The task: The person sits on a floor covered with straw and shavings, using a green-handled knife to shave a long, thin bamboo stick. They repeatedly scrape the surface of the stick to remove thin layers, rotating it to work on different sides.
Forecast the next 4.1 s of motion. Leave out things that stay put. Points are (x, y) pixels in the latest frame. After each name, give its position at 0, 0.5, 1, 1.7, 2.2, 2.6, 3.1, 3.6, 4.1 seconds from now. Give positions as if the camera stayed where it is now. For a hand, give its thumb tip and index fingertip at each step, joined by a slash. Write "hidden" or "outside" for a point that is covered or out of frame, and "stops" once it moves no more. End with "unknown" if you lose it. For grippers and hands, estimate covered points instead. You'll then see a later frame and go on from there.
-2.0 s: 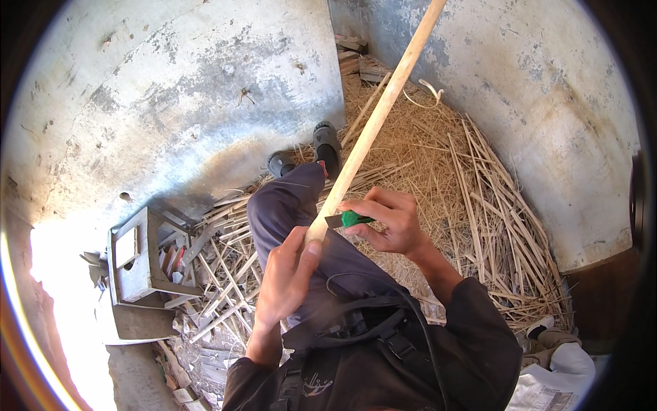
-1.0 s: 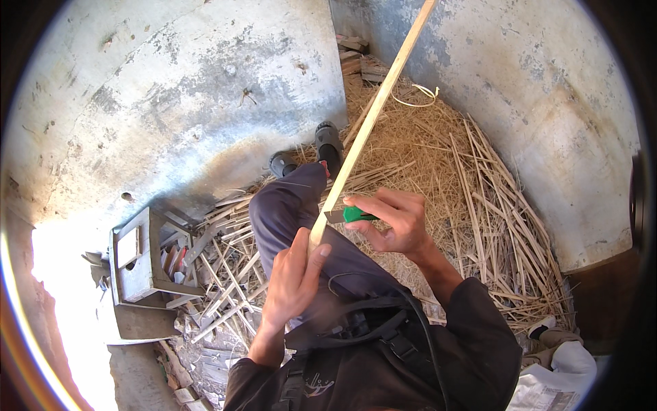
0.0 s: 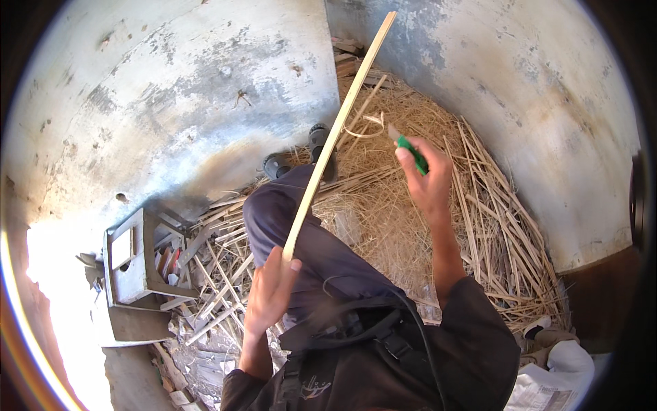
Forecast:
long bamboo stick: (327, 150) (358, 141) (374, 145) (369, 141) (368, 183) (346, 153) (366, 137) stops
green-handled utility knife: (409, 149) (347, 217) (346, 225) (347, 219) (427, 139) (377, 195) (342, 226) (342, 225) (345, 221)
left hand: (298, 262)/(289, 269) (316, 253)/(304, 241) (317, 252)/(317, 243) (315, 250)/(314, 245) (312, 273)/(311, 272) (301, 259)/(300, 258) (302, 249)/(315, 261) (303, 249)/(320, 263) (304, 252)/(319, 267)
right hand: (398, 150)/(400, 146) (336, 230)/(344, 208) (335, 240)/(345, 215) (335, 232)/(349, 210) (412, 139)/(412, 137) (365, 202)/(371, 190) (331, 240)/(339, 217) (331, 238)/(339, 215) (334, 233)/(346, 211)

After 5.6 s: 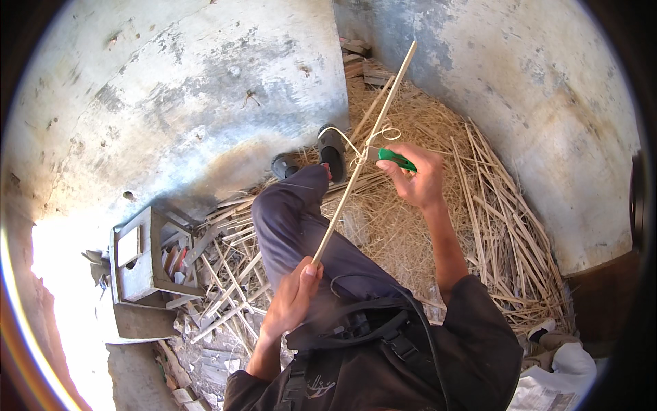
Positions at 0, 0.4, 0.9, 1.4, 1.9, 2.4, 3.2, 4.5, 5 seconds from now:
long bamboo stick: (358, 170) (359, 172) (360, 190) (341, 193) (351, 172) (364, 178) (365, 175) (352, 201) (312, 186)
green-handled utility knife: (391, 156) (406, 146) (433, 115) (434, 140) (381, 185) (390, 177) (394, 168) (422, 118) (419, 151)
left hand: (309, 263)/(319, 279) (307, 261)/(314, 273) (307, 273)/(311, 285) (298, 276)/(300, 283) (313, 258)/(307, 257) (319, 264)/(313, 266) (320, 264)/(316, 271) (310, 284)/(308, 287) (291, 271)/(286, 270)
right hand: (378, 161)/(385, 151) (393, 147)/(396, 140) (425, 111)/(427, 110) (427, 144)/(435, 152) (370, 194)/(375, 183) (375, 184)/(383, 175) (380, 173)/(388, 165) (415, 115)/(415, 115) (409, 152)/(410, 155)

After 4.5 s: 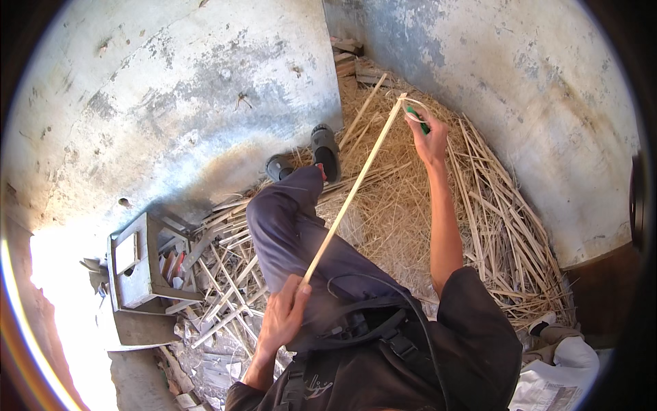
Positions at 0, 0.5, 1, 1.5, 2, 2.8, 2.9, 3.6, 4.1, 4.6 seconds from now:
long bamboo stick: (347, 202) (306, 188) (364, 186) (371, 185) (378, 184) (361, 173) (362, 169) (370, 149) (368, 144) (360, 150)
green-handled utility knife: (416, 116) (413, 149) (396, 165) (406, 161) (422, 154) (404, 177) (380, 206) (347, 237) (349, 227) (355, 210)
left hand: (307, 286)/(305, 290) (288, 273)/(283, 273) (318, 262)/(315, 261) (311, 262)/(322, 269) (320, 269)/(324, 267) (319, 257)/(308, 241) (319, 255)/(307, 239) (320, 258)/(314, 244) (317, 256)/(314, 245) (313, 256)/(311, 248)
right hand: (409, 114)/(409, 113) (403, 151)/(405, 154) (381, 162)/(367, 160) (389, 161)/(374, 161) (404, 151)/(389, 148) (402, 183)/(383, 173) (374, 215)/(366, 202) (335, 251)/(342, 229) (337, 241)/(346, 219) (342, 223)/(353, 204)

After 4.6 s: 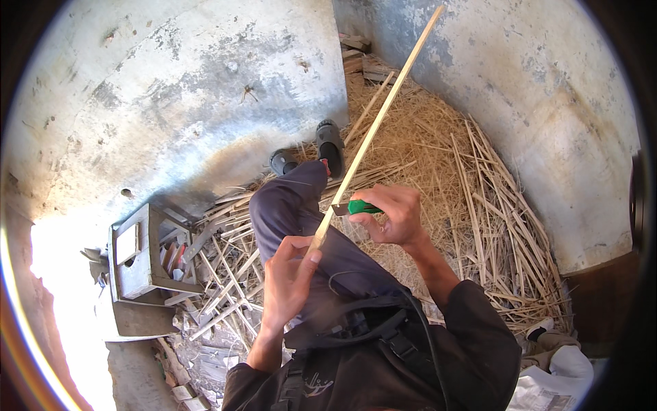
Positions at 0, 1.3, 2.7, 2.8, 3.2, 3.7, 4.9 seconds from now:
long bamboo stick: (365, 146) (367, 198) (376, 146) (377, 146) (379, 148) (373, 146) (362, 187)
green-handled utility knife: (358, 207) (434, 128) (360, 222) (360, 222) (368, 216) (367, 210) (416, 149)
left hand: (314, 252)/(312, 243) (318, 284)/(311, 276) (326, 257)/(311, 243) (327, 257)/(313, 243) (327, 263)/(317, 250) (325, 261)/(315, 251) (316, 286)/(310, 278)
right hand: (345, 219)/(356, 200) (431, 130)/(423, 128) (346, 237)/(355, 214) (346, 237)/(355, 213) (349, 230)/(361, 207) (355, 219)/(366, 199) (407, 146)/(408, 142)

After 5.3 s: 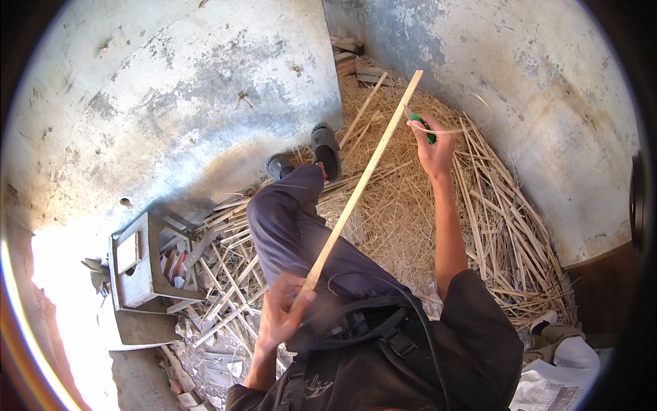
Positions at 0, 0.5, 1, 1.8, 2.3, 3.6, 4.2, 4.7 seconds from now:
long bamboo stick: (352, 200) (359, 213) (333, 197) (379, 143) (374, 142) (376, 144) (366, 143) (375, 144)
green-handled utility knife: (420, 124) (443, 112) (387, 199) (385, 208) (355, 230) (354, 231) (372, 197) (352, 229)
left hand: (310, 292)/(306, 284) (309, 304)/(302, 294) (303, 279)/(293, 271) (307, 244)/(318, 230) (316, 250)/(314, 235) (316, 251)/(324, 243) (313, 253)/(316, 245) (318, 252)/(314, 242)
right hand: (409, 123)/(409, 121) (431, 102)/(428, 104) (377, 202)/(386, 198) (367, 215)/(372, 194) (343, 244)/(344, 215) (342, 243)/(346, 217) (359, 205)/(365, 188) (343, 242)/(346, 218)

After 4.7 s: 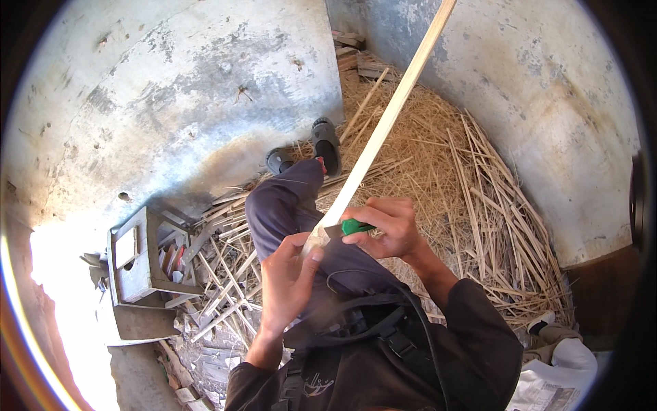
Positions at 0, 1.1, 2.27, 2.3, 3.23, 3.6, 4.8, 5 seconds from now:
long bamboo stick: (377, 140) (374, 138) (386, 156) (386, 157) (382, 140) (379, 139) (366, 139) (369, 136)
green-handled utility knife: (352, 226) (356, 217) (403, 171) (403, 171) (351, 224) (351, 222) (375, 191) (371, 200)
left hand: (317, 249)/(313, 238) (317, 249)/(319, 242) (329, 260)/(319, 246) (330, 260)/(319, 244) (328, 241)/(312, 226) (325, 241)/(314, 228) (324, 239)/(322, 238) (320, 232)/(320, 237)
right hand: (342, 238)/(346, 214) (345, 227)/(352, 204) (376, 180)/(362, 167) (376, 178)/(363, 168) (337, 238)/(346, 217) (338, 233)/(348, 214) (362, 200)/(368, 183) (357, 209)/(364, 190)

